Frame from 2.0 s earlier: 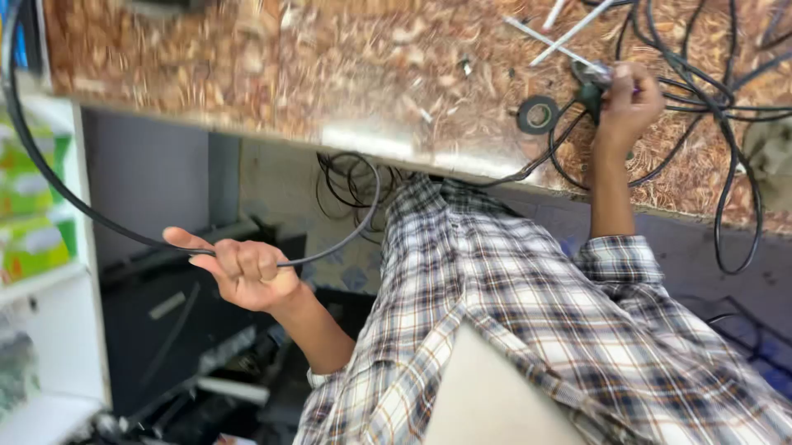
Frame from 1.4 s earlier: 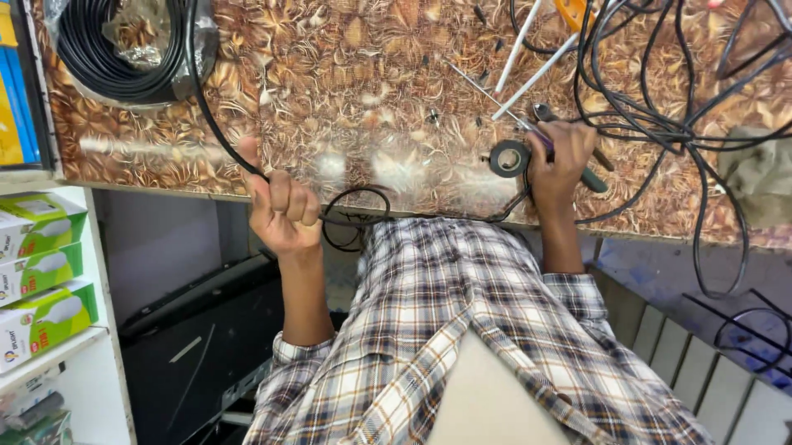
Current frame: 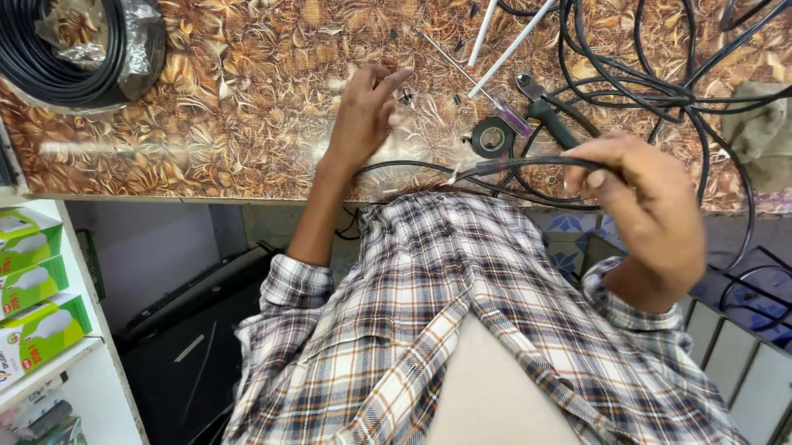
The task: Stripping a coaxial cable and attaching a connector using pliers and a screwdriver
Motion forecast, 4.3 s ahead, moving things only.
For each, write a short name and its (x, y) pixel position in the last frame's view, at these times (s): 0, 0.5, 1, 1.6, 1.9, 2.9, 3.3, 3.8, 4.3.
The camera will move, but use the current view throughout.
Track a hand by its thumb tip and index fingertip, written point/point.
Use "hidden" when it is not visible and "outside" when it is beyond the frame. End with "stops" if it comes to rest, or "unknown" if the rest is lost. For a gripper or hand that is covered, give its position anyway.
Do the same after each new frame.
black coaxial cable: (557, 161) (545, 176) (509, 175) (489, 215) (491, 199) (505, 194) (507, 195) (507, 194) (504, 178)
small metal coaxial connector: (405, 96) (398, 99) (389, 167) (324, 189) (330, 180) (379, 194) (385, 197) (391, 198) (399, 201)
left hand: (388, 92)/(410, 69) (398, 102)/(404, 101) (430, 172)/(423, 151) (381, 177)/(418, 161) (397, 153)/(429, 152) (426, 160)/(440, 175) (429, 166)/(445, 181) (429, 174)/(446, 180) (442, 176)/(447, 179)
right hand: (590, 176)/(566, 155) (573, 198)/(550, 169) (539, 188)/(517, 156) (511, 229)/(503, 216) (520, 205)/(515, 199) (536, 210)/(538, 180) (537, 212)/(541, 182) (538, 208)/(538, 181) (543, 184)/(518, 159)

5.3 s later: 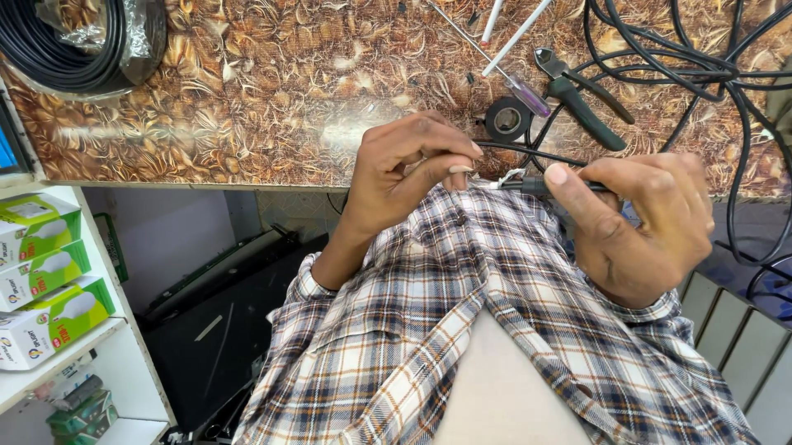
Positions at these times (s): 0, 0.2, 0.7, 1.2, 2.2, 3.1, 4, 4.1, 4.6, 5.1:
black coaxial cable: (535, 187) (535, 187) (523, 192) (519, 187) (521, 181) (523, 181) (518, 179) (518, 179) (513, 183) (507, 181)
left hand: (463, 161)/(470, 150) (449, 162)/(458, 152) (451, 162)/(456, 148) (451, 168)/(453, 154) (460, 172)/(462, 155) (460, 169)/(463, 152) (458, 171)/(458, 158) (457, 172)/(459, 156) (457, 170)/(464, 150) (457, 168)/(464, 148)
right hand: (575, 168)/(551, 177) (563, 179)/(565, 170) (540, 206)/(550, 181) (535, 202)/(542, 178) (539, 194)/(545, 168) (540, 197)/(549, 170) (532, 194)/(542, 167) (533, 195)/(544, 167) (529, 199)/(531, 176) (520, 200)/(516, 168)

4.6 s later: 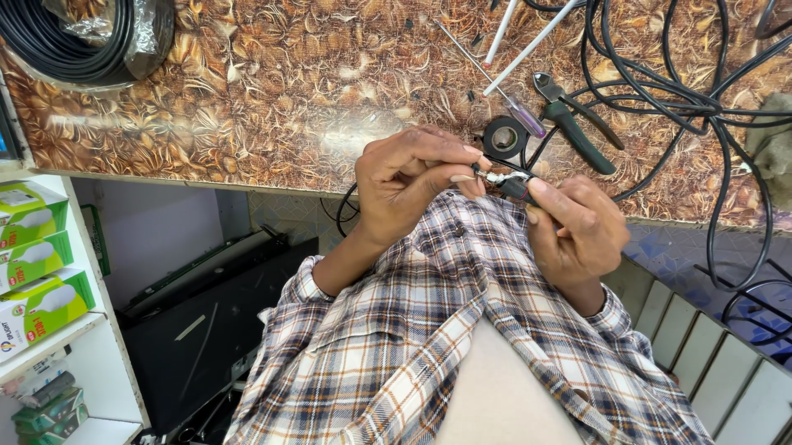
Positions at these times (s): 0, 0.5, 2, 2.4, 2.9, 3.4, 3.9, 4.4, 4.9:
black coaxial cable: (517, 189) (514, 186) (506, 181) (503, 175) (498, 175) (499, 166) (502, 157) (502, 160) (534, 172)
small metal coaxial connector: (476, 168) (480, 166) (480, 158) (474, 151) (472, 154) (464, 142) (467, 139) (465, 139) (433, 130)
left hand: (469, 172)/(477, 153) (469, 170)/(478, 151) (460, 158)/(477, 145) (454, 154)/(469, 137) (454, 158)/(467, 143) (443, 142)/(470, 96) (457, 153)/(481, 120) (456, 147)/(479, 126) (419, 136)/(447, 120)
right hand: (532, 205)/(535, 183) (526, 205)/(522, 175) (518, 197)/(517, 170) (514, 192)/(513, 166) (513, 192)/(508, 168) (510, 183)/(508, 153) (530, 174)/(513, 150) (523, 178)/(511, 149) (557, 192)/(540, 165)

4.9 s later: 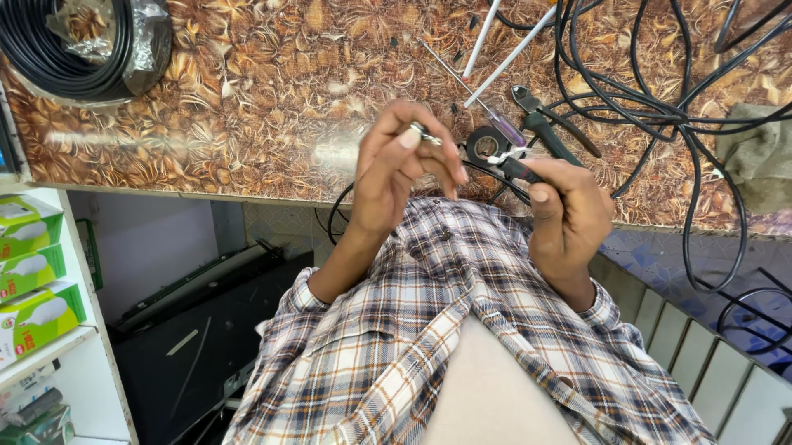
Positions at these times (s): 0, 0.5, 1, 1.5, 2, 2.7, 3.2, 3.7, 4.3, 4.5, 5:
black coaxial cable: (520, 171) (511, 177) (502, 176) (496, 180) (498, 190) (485, 173) (490, 161) (476, 178) (499, 163) stops
small metal coaxial connector: (423, 133) (435, 170) (402, 163) (422, 178) (426, 194) (436, 168) (441, 159) (446, 149) (452, 162) (454, 166) (444, 163)
left hand: (410, 139)/(437, 124) (483, 179)/(487, 152) (454, 158)/(450, 146) (480, 181)/(478, 167) (486, 191)/(489, 175) (475, 159)/(476, 166) (475, 147)/(487, 148) (432, 124)/(456, 108) (454, 136)/(488, 131) (493, 170)/(500, 137) (484, 165)/(489, 147)
right hand: (542, 189)/(525, 164) (541, 185)/(512, 174) (541, 188)/(513, 185) (484, 185)/(483, 156) (494, 193)/(483, 193) (484, 180)/(490, 161) (492, 164)/(499, 155) (485, 183)/(487, 173) (512, 167)/(507, 151) (526, 164)/(516, 146) (524, 164)/(515, 149)

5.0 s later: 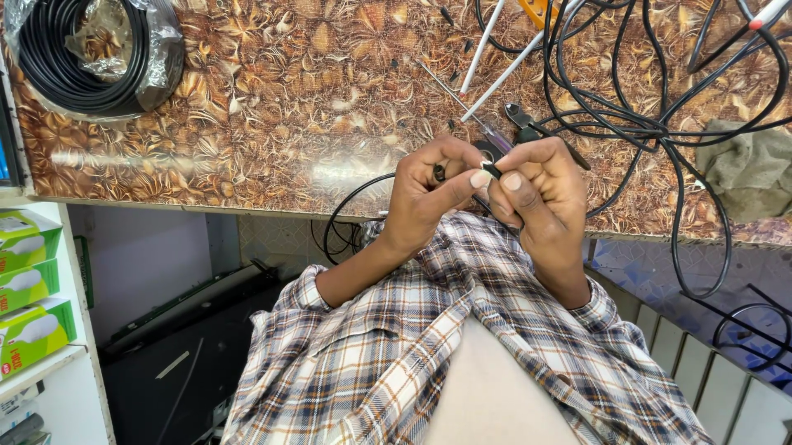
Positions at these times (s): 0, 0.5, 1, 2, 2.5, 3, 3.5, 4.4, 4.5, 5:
black coaxial cable: (494, 171) (497, 177) (494, 199) (498, 191) (502, 182) (503, 199) (503, 189) (507, 188) (506, 195) (502, 200)
left hand: (477, 175)/(481, 158) (477, 181)/(481, 164) (483, 202)/(486, 185) (476, 184)/(482, 172) (486, 187)/(496, 166) (490, 199)/(499, 183) (494, 188)/(502, 172) (497, 193)/(495, 180) (497, 197)/(499, 183) (493, 196)/(508, 187)
right hand: (514, 173)/(506, 160) (521, 176)/(508, 166) (513, 195)/(499, 192) (506, 196)/(498, 180) (515, 185)/(497, 186) (514, 189)/(499, 218) (513, 181)/(493, 203) (521, 182)/(503, 213) (520, 187)/(507, 219) (515, 189)/(503, 214)

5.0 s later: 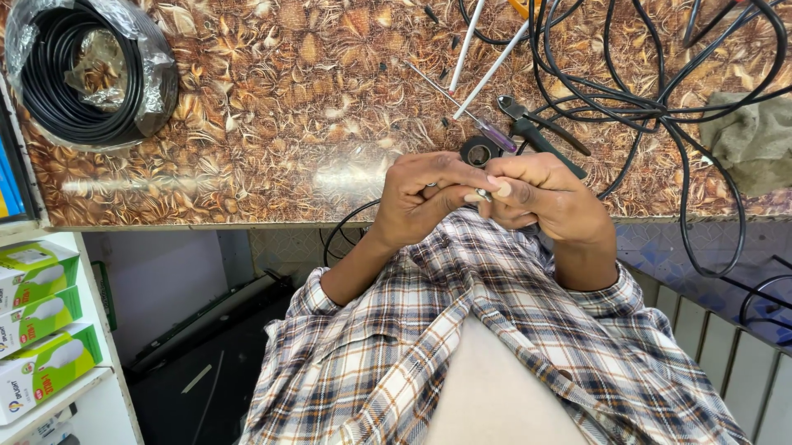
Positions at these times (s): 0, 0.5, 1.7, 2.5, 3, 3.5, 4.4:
black coaxial cable: (485, 194) (495, 175) (397, 200) (486, 179) (487, 173) (489, 170) (494, 152)
small metal coaxial connector: (430, 178) (428, 174) (379, 199) (483, 164) (482, 164) (483, 162) (483, 139)
left hand: (473, 191)/(487, 181) (477, 176)/(487, 159) (352, 194)/(372, 188) (474, 147)/(492, 119) (482, 146)/(499, 111) (483, 142)/(501, 112) (470, 129)/(497, 120)
right hand: (498, 181)/(489, 208) (478, 188)/(485, 151) (406, 201)/(395, 195) (487, 187)/(494, 181) (486, 182)/(495, 175) (487, 178)/(496, 173) (496, 161)/(497, 151)

